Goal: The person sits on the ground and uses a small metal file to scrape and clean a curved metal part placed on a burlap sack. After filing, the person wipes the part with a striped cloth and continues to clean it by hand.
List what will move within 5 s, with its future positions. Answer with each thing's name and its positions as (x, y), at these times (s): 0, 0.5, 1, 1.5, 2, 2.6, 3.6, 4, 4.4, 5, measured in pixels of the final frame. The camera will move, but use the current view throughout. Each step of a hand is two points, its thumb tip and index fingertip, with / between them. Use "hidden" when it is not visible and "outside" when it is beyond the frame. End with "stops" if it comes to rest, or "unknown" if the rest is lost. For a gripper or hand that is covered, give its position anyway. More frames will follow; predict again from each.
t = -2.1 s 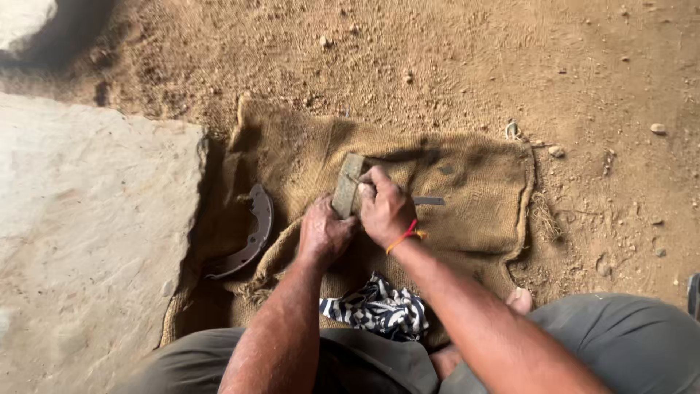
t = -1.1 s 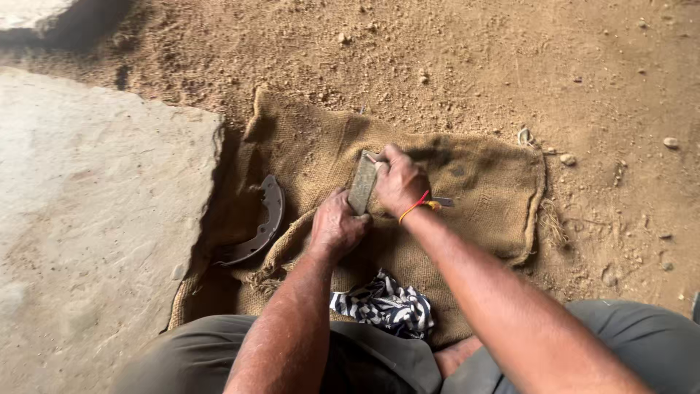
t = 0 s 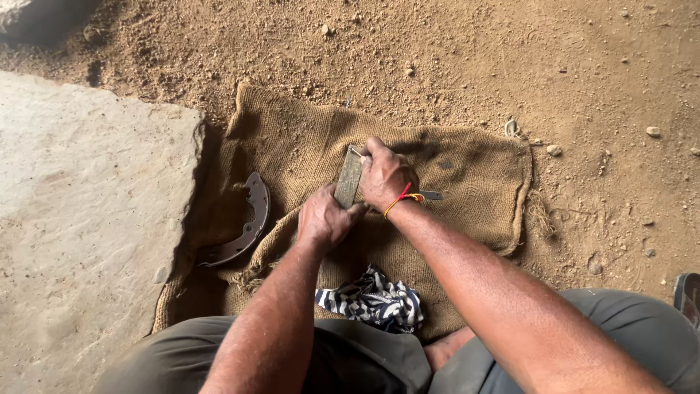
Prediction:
curved metal brake shoe with tan lining: (349, 176) (347, 178) (345, 173) (348, 174) (346, 171) (353, 170) (352, 170) (359, 166) (338, 154) (362, 164)
small thin metal file: (358, 153) (351, 146) (352, 160) (356, 141) (344, 170) (375, 146) (375, 148) (377, 170) (402, 187) (412, 168)
left hand: (364, 207)/(345, 193) (358, 205)/(339, 183) (355, 206)/(338, 186) (358, 204)/(333, 181) (356, 198)/(341, 185) (360, 203)/(340, 179) (360, 201)/(343, 180) (374, 194)/(350, 180) (363, 178)/(347, 171) (380, 190)/(350, 164)
right hand: (364, 157)/(365, 158) (358, 148)/(358, 145) (358, 160)/(355, 160) (365, 147)/(362, 144) (353, 175)/(354, 170) (382, 147)/(382, 147) (381, 154)/(383, 153) (381, 173)/(382, 170) (407, 194)/(404, 196) (414, 175)/(412, 168)

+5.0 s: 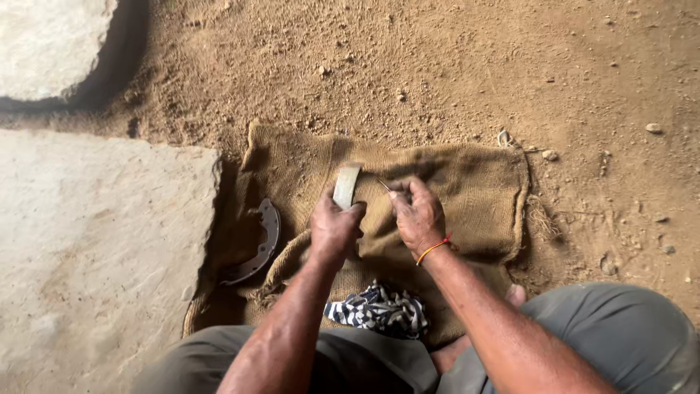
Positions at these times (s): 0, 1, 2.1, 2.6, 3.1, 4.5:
curved metal brake shoe with tan lining: (346, 189) (333, 230) (340, 211) (333, 209) (329, 210) (328, 212)
small thin metal file: (387, 187) (354, 229) (360, 210) (360, 210) (342, 209) (336, 203)
left hand: (363, 210)/(337, 191) (327, 239)/(316, 232) (328, 219)/(324, 212) (324, 220)/(313, 219) (317, 217)/(311, 219) (321, 222)/(315, 220)
right hand: (390, 193)/(388, 188) (363, 232)/(362, 231) (368, 215)/(370, 215) (365, 213)/(363, 209) (349, 213)/(348, 214) (342, 206)/(343, 204)

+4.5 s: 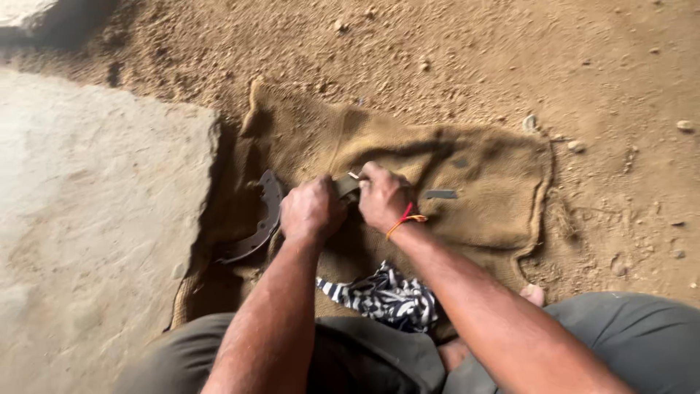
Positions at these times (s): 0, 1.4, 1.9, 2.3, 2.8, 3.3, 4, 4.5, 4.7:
small thin metal file: (355, 176) (352, 189) (381, 208) (418, 214) (396, 177) (389, 178) (418, 167) (391, 191) (377, 188)
right hand: (362, 180)/(364, 178) (360, 195)/(363, 196) (391, 208)/(395, 209) (418, 221)/(413, 207) (407, 180)/(411, 194) (402, 184)/(394, 190) (421, 167)/(410, 176) (394, 200)/(397, 201) (382, 200)/(384, 198)

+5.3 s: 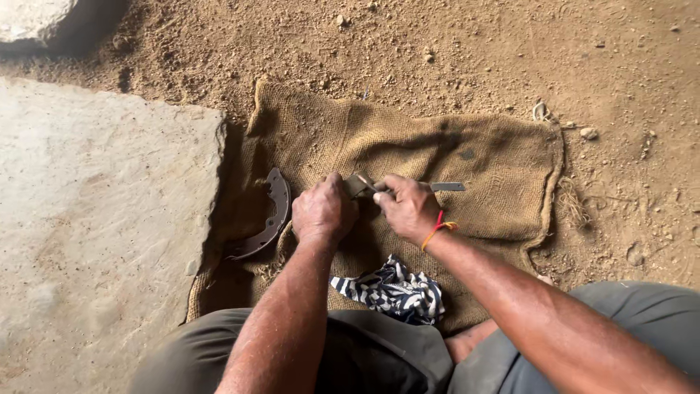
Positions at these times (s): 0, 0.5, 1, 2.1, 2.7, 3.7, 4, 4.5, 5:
curved metal brake shoe with tan lining: (355, 186) (354, 184) (355, 184) (381, 224) (401, 218) (412, 202) (418, 187) (389, 214) (419, 173)
small thin metal file: (370, 185) (419, 167) (429, 197) stops
navy and white striped cloth: (394, 292) (394, 292) (371, 294) (395, 149) (396, 166) (463, 184) (513, 156) (385, 163) (477, 151)
left hand: (349, 198)/(336, 192) (341, 196)/(333, 195) (341, 188)/(337, 188) (360, 162)/(390, 175) (386, 158)/(426, 168) (384, 167)/(421, 175) (412, 180)/(419, 170) (375, 149)/(397, 175) (407, 161)/(420, 168)
right hand: (379, 196)/(378, 196) (421, 178)/(422, 176) (398, 316)/(399, 289) (390, 195)/(384, 149) (405, 168)/(409, 120) (488, 121)/(476, 132) (566, 91)/(540, 92) (407, 179)/(393, 135) (498, 110)/(471, 114)

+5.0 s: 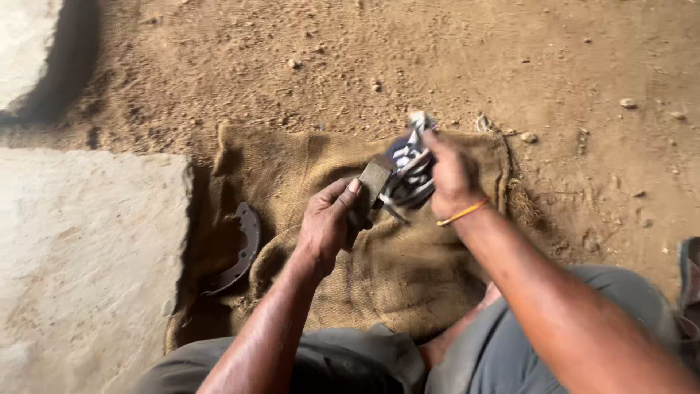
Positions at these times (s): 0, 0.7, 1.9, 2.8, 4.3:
curved metal brake shoe with tan lining: (369, 192) (344, 201) (349, 198) (348, 197) (341, 202)
navy and white striped cloth: (410, 166) (370, 203) (369, 205) (374, 206) (332, 162)
left hand: (356, 182)/(370, 187) (339, 186)/(343, 210) (342, 187)/(348, 205) (335, 185)/(344, 202) (287, 146)/(329, 152)
right hand: (427, 130)/(405, 136) (364, 177)/(362, 174) (359, 176)/(355, 177) (363, 170)/(360, 173) (351, 182)/(342, 154)

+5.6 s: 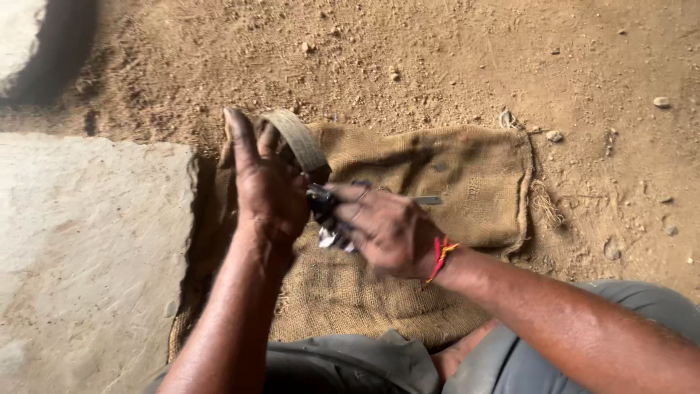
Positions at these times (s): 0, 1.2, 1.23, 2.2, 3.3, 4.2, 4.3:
curved metal brake shoe with tan lining: (300, 148) (310, 157) (314, 157) (320, 168) (373, 207) (343, 176) (356, 199)
navy and white striped cloth: (329, 219) (349, 159) (347, 160) (349, 176) (386, 153) (420, 135) (382, 152)
left hand: (220, 116)/(267, 125) (296, 144)/(309, 131) (301, 149)/(312, 136) (313, 160)/(327, 167) (355, 176)/(372, 179) (323, 157)/(336, 165) (335, 160)/(348, 160)
right hand: (350, 226)/(343, 218) (360, 180)/(356, 163) (353, 193)/(348, 174) (354, 197)/(352, 174) (382, 165)/(389, 153) (446, 119)/(434, 96) (403, 142)/(385, 138)

